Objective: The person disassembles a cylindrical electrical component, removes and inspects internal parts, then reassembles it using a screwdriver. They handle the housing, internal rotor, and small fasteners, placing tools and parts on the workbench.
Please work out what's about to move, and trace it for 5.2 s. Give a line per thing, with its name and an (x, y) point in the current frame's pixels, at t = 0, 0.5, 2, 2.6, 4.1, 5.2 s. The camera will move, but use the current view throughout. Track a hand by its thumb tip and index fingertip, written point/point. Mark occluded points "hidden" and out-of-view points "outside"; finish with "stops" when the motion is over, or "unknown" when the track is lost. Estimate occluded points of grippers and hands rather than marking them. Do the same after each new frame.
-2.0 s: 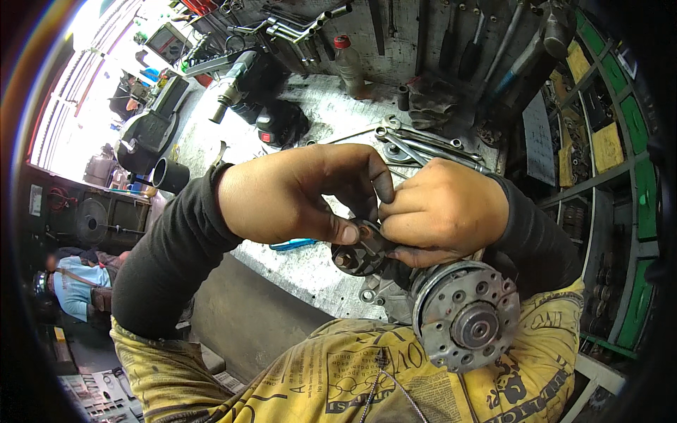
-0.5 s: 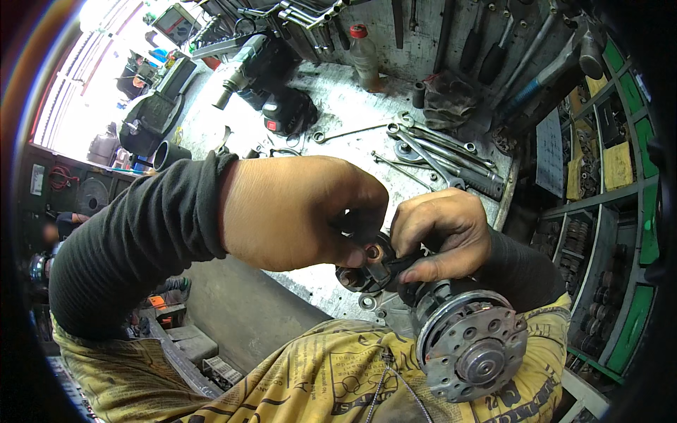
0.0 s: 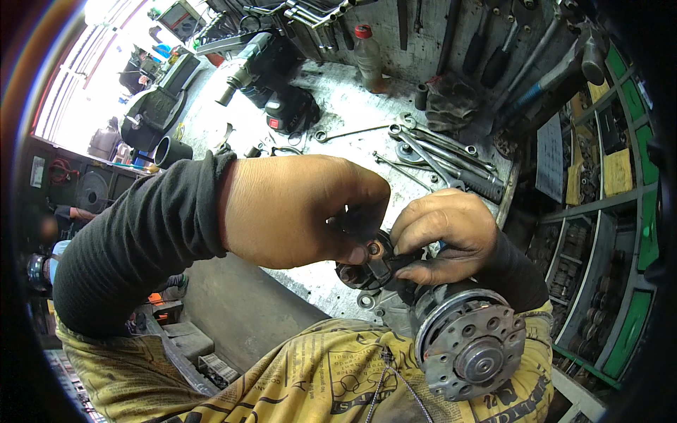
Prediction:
short black cable with copper ring terminal: (381, 257) (381, 256) (414, 248) (426, 253) (388, 255) (379, 252)
left hand: (344, 258)/(357, 239) (350, 260)/(361, 242) (399, 241)/(389, 222) (399, 256)/(404, 237) (350, 241)/(365, 228) (367, 259)/(366, 237)
right hand: (398, 280)/(403, 252) (406, 267)/(399, 265) (420, 271)/(413, 219) (448, 272)/(425, 250) (414, 263)/(406, 246) (390, 277)/(388, 243)

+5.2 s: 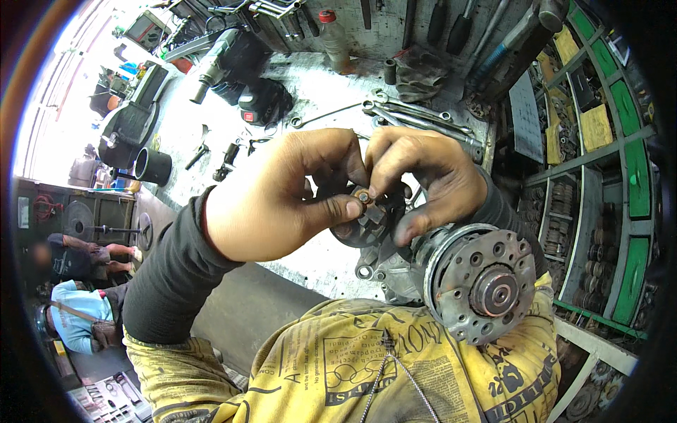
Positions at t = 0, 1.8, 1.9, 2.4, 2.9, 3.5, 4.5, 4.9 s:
short black cable with copper ring terminal: (369, 206) (381, 209) (380, 208) (381, 207) (389, 214) (389, 213) stops
left hand: (359, 215)/(354, 193) (363, 211)/(371, 192) (364, 210)/(373, 186) (361, 207)/(364, 183) (398, 235)/(372, 186) (401, 231)/(376, 180) (403, 239)/(361, 194) (402, 230)/(359, 192)
right hand: (385, 231)/(377, 197) (397, 232)/(361, 200) (393, 232)/(359, 198) (399, 238)/(358, 189) (405, 233)/(391, 181) (401, 230)/(398, 200) (404, 230)/(374, 184) (404, 229)/(375, 185)

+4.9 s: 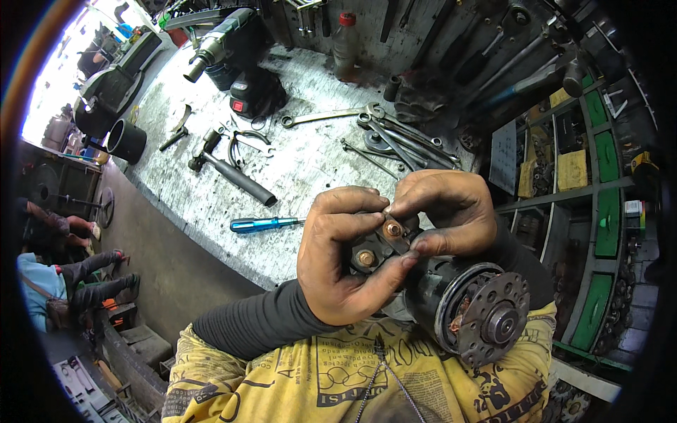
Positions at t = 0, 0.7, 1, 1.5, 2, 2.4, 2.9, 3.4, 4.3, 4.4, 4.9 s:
short black cable with copper ring terminal: (399, 237) (397, 238) (397, 237) (398, 239) (398, 240) (399, 236) (398, 237) (398, 236) (403, 246) (403, 251) (381, 262)
left hand: (407, 258)/(376, 218) (409, 257)/(381, 221) (397, 260)/(373, 216) (407, 254)/(377, 216) (408, 255)/(378, 216) (404, 260)/(376, 219) (405, 257)/(378, 215) (408, 255)/(383, 217) (413, 267)/(386, 221) (416, 278)/(385, 223) (392, 288)/(362, 241)
right hand: (413, 258)/(391, 212) (420, 258)/(392, 212) (417, 254)/(390, 211) (415, 260)/(394, 222) (423, 262)/(398, 221) (419, 254)/(395, 215) (417, 255)/(414, 234) (413, 254)/(418, 236) (415, 272)/(416, 242) (417, 275)/(418, 245) (406, 273)/(408, 253)

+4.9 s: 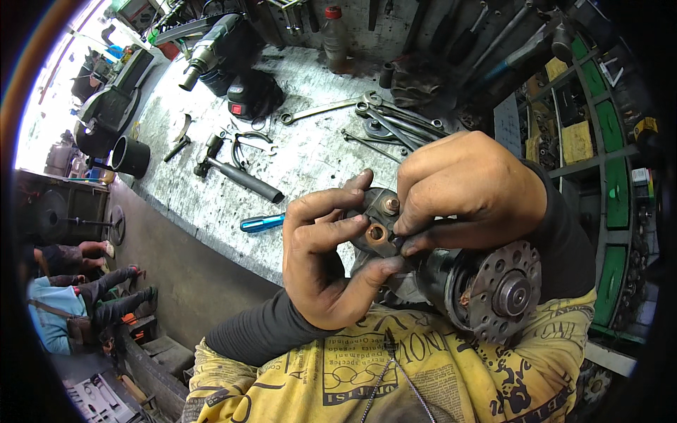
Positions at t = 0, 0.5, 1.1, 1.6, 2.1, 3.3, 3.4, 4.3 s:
left hand: (401, 268)/(364, 221) (391, 259)/(357, 228) (388, 250)/(357, 228) (378, 240)/(348, 217) (313, 266)/(282, 211) (248, 274)/(256, 268) (252, 260)/(259, 245) (285, 301)/(289, 287)
right hand: (412, 251)/(412, 229) (407, 257)/(410, 233) (408, 257)/(400, 192) (504, 197)/(466, 120) (534, 294)/(539, 273) (480, 342)/(491, 322) (515, 345)/(544, 307) (384, 297)/(405, 278)

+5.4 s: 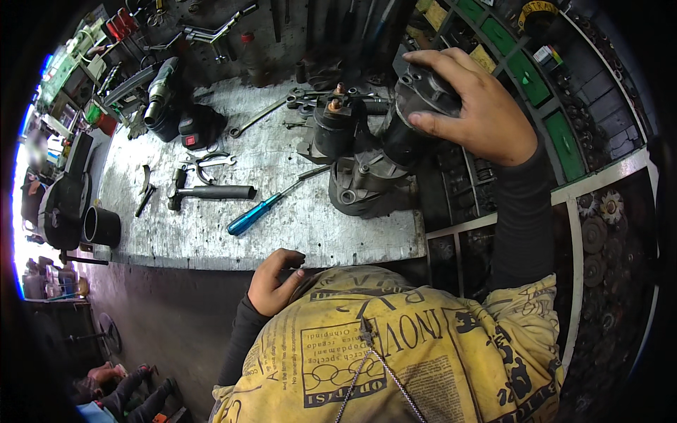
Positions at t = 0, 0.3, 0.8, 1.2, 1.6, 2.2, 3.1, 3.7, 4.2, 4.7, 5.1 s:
round grey metal end cap: (426, 93) (430, 102) (426, 108) (493, 63) (436, 111) (431, 110) (430, 115) (429, 116) (450, 93) (402, 122) (402, 134)
left hand: (300, 273)/(300, 260) (303, 266)/(303, 252) (308, 257)/(308, 243) (315, 261)/(314, 243) (396, 247)/(395, 227) (400, 278)/(390, 265) (402, 260)/(393, 248) (399, 259)/(389, 243) (454, 147)/(423, 60) (444, 129)/(419, 73) (441, 138)/(423, 79)
right hand: (418, 120)/(414, 60) (433, 136)/(402, 71) (433, 141)/(393, 72) (485, 106)/(443, 18) (462, 127)/(422, 107) (435, 139)/(395, 95) (429, 106)/(391, 99) (427, 104)/(390, 93) (476, 46)/(429, 17) (398, 182)/(394, 94) (403, 188)/(405, 93)

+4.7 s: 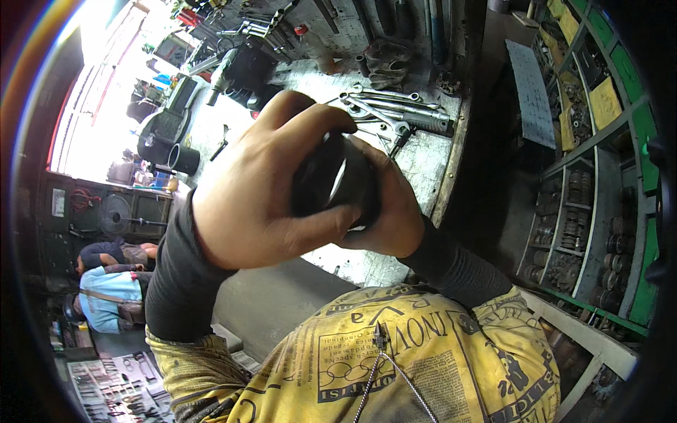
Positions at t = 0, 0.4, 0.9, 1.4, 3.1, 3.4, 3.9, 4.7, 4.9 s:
round grey metal end cap: (330, 180) (318, 196) (310, 201) (314, 198) (312, 184) (335, 188) (342, 187) (458, 214) (462, 205)
left hand: (333, 214)/(338, 124) (313, 227)/(337, 134) (311, 230)/(332, 134) (335, 238)/(331, 138) (354, 269)/(258, 99) (358, 273)/(255, 132) (229, 281)/(171, 197) (251, 247)/(231, 205) (259, 243)/(235, 205)
right hand: (326, 237)/(355, 135) (325, 245)/(349, 142) (322, 247)/(347, 141) (321, 243)/(347, 140) (330, 246)/(353, 146) (358, 264)/(362, 137) (339, 257)/(289, 156) (554, 347)/(546, 86) (563, 316)/(546, 89)

